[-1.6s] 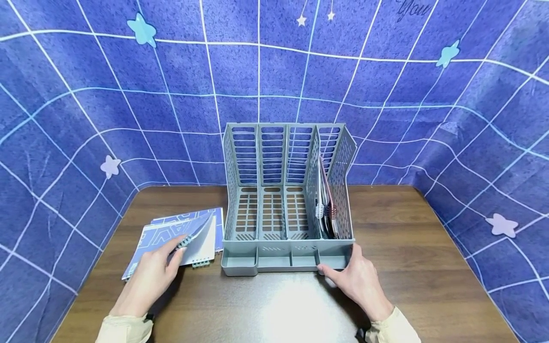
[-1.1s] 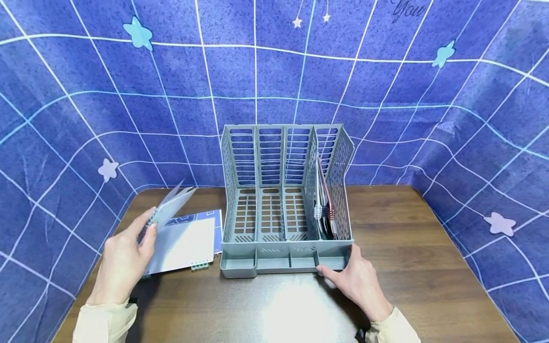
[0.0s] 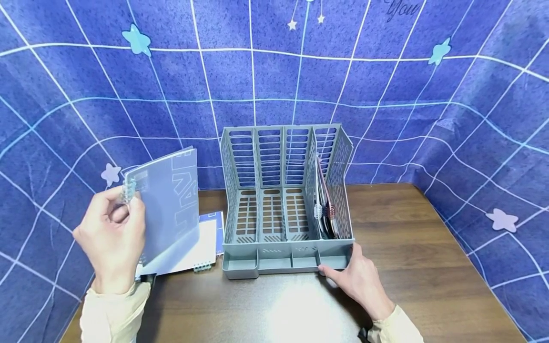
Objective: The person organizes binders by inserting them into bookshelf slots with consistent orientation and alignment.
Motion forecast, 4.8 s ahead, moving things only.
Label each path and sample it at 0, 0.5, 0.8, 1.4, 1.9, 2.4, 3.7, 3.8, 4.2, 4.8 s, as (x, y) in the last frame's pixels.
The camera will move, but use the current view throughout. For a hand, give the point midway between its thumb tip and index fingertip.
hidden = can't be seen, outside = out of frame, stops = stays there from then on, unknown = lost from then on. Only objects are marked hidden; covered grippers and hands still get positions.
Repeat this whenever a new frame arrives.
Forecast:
light blue spiral notebook with outlined letters: (166, 205) (185, 176) (217, 170) (261, 169) (277, 172) (285, 181) (288, 193) stops
left hand: (125, 193) (146, 182) (180, 177) (230, 173) (252, 179) (265, 187) (274, 202) (274, 203) (274, 204) (275, 197)

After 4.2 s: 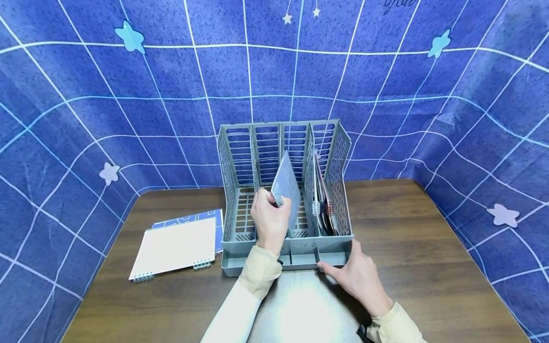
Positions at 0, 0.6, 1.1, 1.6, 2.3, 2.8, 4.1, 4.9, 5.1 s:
spiral notebook with bold white lettering: (176, 248) (176, 248) (176, 248) (176, 248) (176, 248) (170, 249) (170, 221) (157, 201) (169, 184)
left hand: (272, 202) (273, 194) (242, 184) (190, 204) (196, 253) (194, 257) (157, 225) (123, 196) (132, 189)

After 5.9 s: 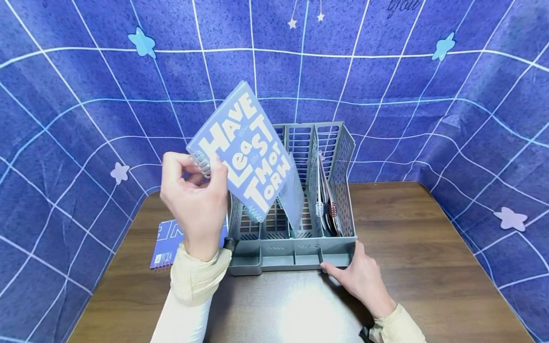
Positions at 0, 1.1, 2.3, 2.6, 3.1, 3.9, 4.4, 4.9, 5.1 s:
spiral notebook with bold white lettering: (242, 152) (283, 173) (289, 187) (290, 190) (291, 195) stops
left hand: (202, 165) (260, 182) (279, 200) (280, 205) (276, 209) (264, 198) (215, 191) (200, 216) (207, 228)

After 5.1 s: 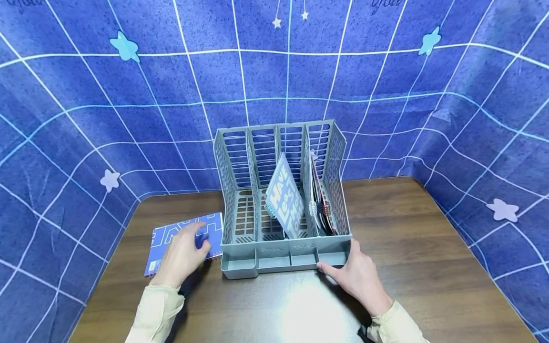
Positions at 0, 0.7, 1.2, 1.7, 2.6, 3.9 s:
blue notebook with purple rings: (184, 238) (184, 238) (187, 242) (188, 243) (169, 219) (190, 170)
left hand: (201, 232) (215, 249) (214, 253) (206, 248) (146, 217) (128, 185)

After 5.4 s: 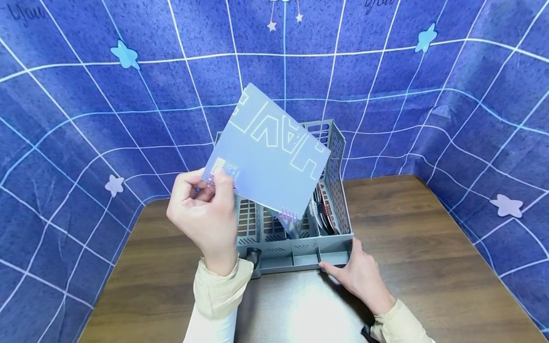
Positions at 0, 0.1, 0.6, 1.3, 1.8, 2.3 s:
blue notebook with purple rings: (268, 152) (268, 155) (261, 173) (280, 189) (284, 195) (284, 197)
left hand: (211, 174) (215, 174) (223, 185) (261, 188) (268, 196) (269, 205)

